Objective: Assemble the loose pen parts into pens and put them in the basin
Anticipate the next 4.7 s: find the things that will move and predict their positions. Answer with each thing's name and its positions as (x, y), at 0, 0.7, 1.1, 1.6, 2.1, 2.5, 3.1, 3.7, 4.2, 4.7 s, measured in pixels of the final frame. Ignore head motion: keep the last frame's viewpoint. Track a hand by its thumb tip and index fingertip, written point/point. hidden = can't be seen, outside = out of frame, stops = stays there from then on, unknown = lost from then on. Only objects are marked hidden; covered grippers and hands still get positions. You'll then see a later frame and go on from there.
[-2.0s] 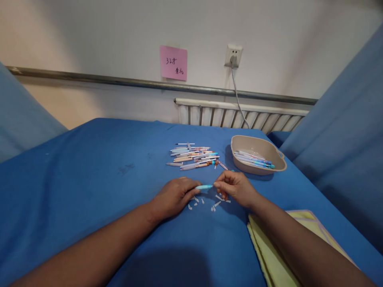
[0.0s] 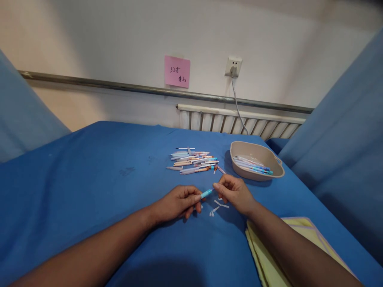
light blue pen with teal end: (203, 195) (192, 204) (192, 205) (192, 207) (191, 200) (188, 201) (189, 208) (189, 200) (188, 202) (200, 177)
dark blue pen clicker cap: (214, 189) (214, 185) (214, 186) (212, 190) (206, 178) (204, 174) (211, 187) (210, 182) (210, 183) (209, 169)
left hand: (203, 197)/(202, 205) (202, 193)/(205, 203) (202, 195)/(204, 203) (206, 197)/(203, 204) (201, 188)/(200, 197) (199, 185)/(201, 192) (204, 197)/(202, 202) (201, 191)/(200, 196) (200, 188)/(201, 198) (204, 181)/(202, 180)
right hand: (213, 186)/(220, 192) (216, 185)/(213, 181) (215, 185)/(215, 186) (211, 186)/(216, 190) (205, 198)/(205, 191) (209, 190)/(207, 185) (213, 184)/(215, 185) (217, 180)/(212, 181) (214, 183)/(209, 180) (210, 180)/(205, 186)

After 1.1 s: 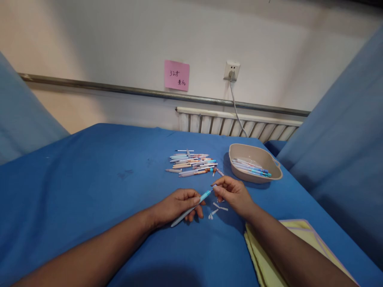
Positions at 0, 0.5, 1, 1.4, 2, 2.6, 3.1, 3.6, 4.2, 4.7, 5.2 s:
light blue pen with teal end: (191, 208) (191, 210) (190, 203) (188, 204) (188, 211) (188, 202) (188, 205) (199, 179) (263, 147) (256, 160) (256, 161)
dark blue pen clicker cap: (213, 189) (211, 192) (205, 181) (203, 177) (211, 190) (209, 185) (209, 186) (208, 172) (276, 146) (264, 164) (264, 164)
left hand: (201, 198)/(203, 206) (205, 200)/(202, 207) (200, 191)/(200, 200) (198, 188)/(200, 195) (203, 200)/(201, 205) (200, 194)/(200, 199) (199, 190)/(201, 201) (204, 184)/(202, 183) (266, 149)/(264, 150) (251, 161)/(252, 160) (253, 162)/(254, 160)
right hand: (214, 188)/(215, 188) (210, 189)/(216, 193) (205, 201)/(204, 194) (208, 192)/(206, 188) (213, 187)/(214, 188) (217, 182)/(211, 183) (213, 186)/(209, 182) (209, 183)/(204, 189) (205, 190)/(201, 189) (206, 193)/(201, 192) (207, 195)/(202, 193)

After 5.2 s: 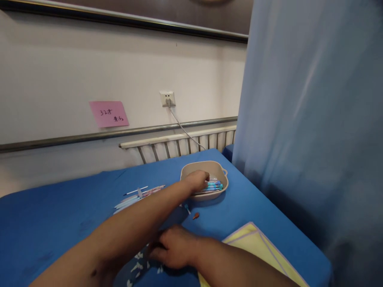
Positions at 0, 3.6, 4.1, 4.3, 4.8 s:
left hand: (207, 185)/(208, 182) (143, 245)/(146, 243) (143, 242)/(145, 241) (137, 242)/(140, 243) (124, 229)/(135, 230)

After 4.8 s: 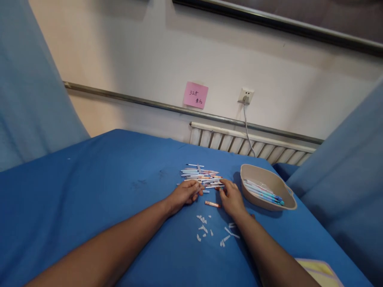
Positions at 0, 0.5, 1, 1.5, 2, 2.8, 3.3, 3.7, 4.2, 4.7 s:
translucent gray pen grip section: (194, 190) (196, 189) (195, 188) (183, 179) (190, 186) (195, 192) (197, 188) (195, 189) (177, 173) hidden
white pen ink refill: (214, 186) (214, 188) (211, 188) (216, 184) (211, 188) (215, 183) (223, 186) (225, 185) (229, 188) (227, 188)
left hand: (202, 184)/(205, 189) (201, 185)/(203, 183) (200, 184)/(201, 181) (186, 175)/(190, 174) (192, 180)/(197, 176) (201, 192)/(202, 185) (200, 187)/(204, 184) (199, 185)/(201, 184) (179, 171)/(180, 171) (198, 186)/(204, 180)
right hand: (222, 189)/(218, 180) (219, 191)/(219, 189) (220, 190)/(218, 192) (223, 183)/(224, 186) (215, 192)/(214, 193) (220, 187)/(216, 189) (220, 187)/(219, 184) (227, 182)/(220, 183) (234, 179)/(227, 187) (231, 178)/(226, 187)

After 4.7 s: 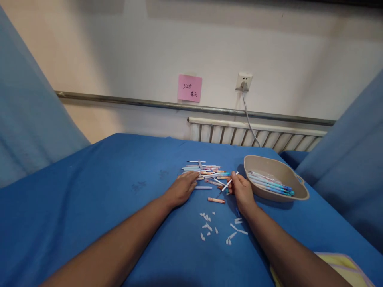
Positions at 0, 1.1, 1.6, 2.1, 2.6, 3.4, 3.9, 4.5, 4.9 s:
translucent gray pen grip section: hidden hidden hidden hidden hidden hidden hidden (184, 178) (199, 186)
left hand: (198, 183)/(204, 176) (200, 180)/(204, 172) (208, 186)/(214, 184) (208, 182)/(214, 181) (206, 182)/(211, 179) (190, 169)/(195, 170) (178, 157)/(179, 158) (184, 174)/(189, 169) (200, 182)/(201, 177)

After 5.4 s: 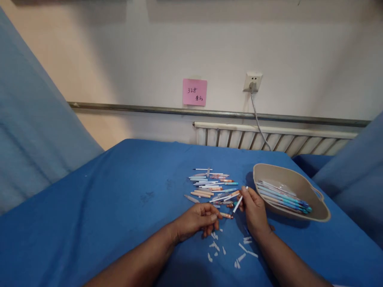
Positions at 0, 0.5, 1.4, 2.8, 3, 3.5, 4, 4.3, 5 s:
white pen ink refill: (239, 202) (234, 199) (233, 196) (239, 208) (238, 211) (240, 210) (241, 209) (241, 210) (233, 212)
left hand: (219, 218)/(221, 219) (189, 184)/(193, 183) (186, 182)/(186, 183) (219, 213)/(218, 215) (219, 212)/(220, 214) (219, 213)/(218, 214) (218, 213)/(218, 214) (218, 212)/(218, 215) (218, 212)/(216, 216)
right hand: (243, 189)/(240, 200) (238, 188)/(236, 200) (237, 190)/(235, 200) (245, 205)/(243, 211) (242, 207)/(241, 213) (246, 207)/(243, 213) (247, 207)/(243, 214) (246, 206)/(243, 214) (235, 211)/(234, 215)

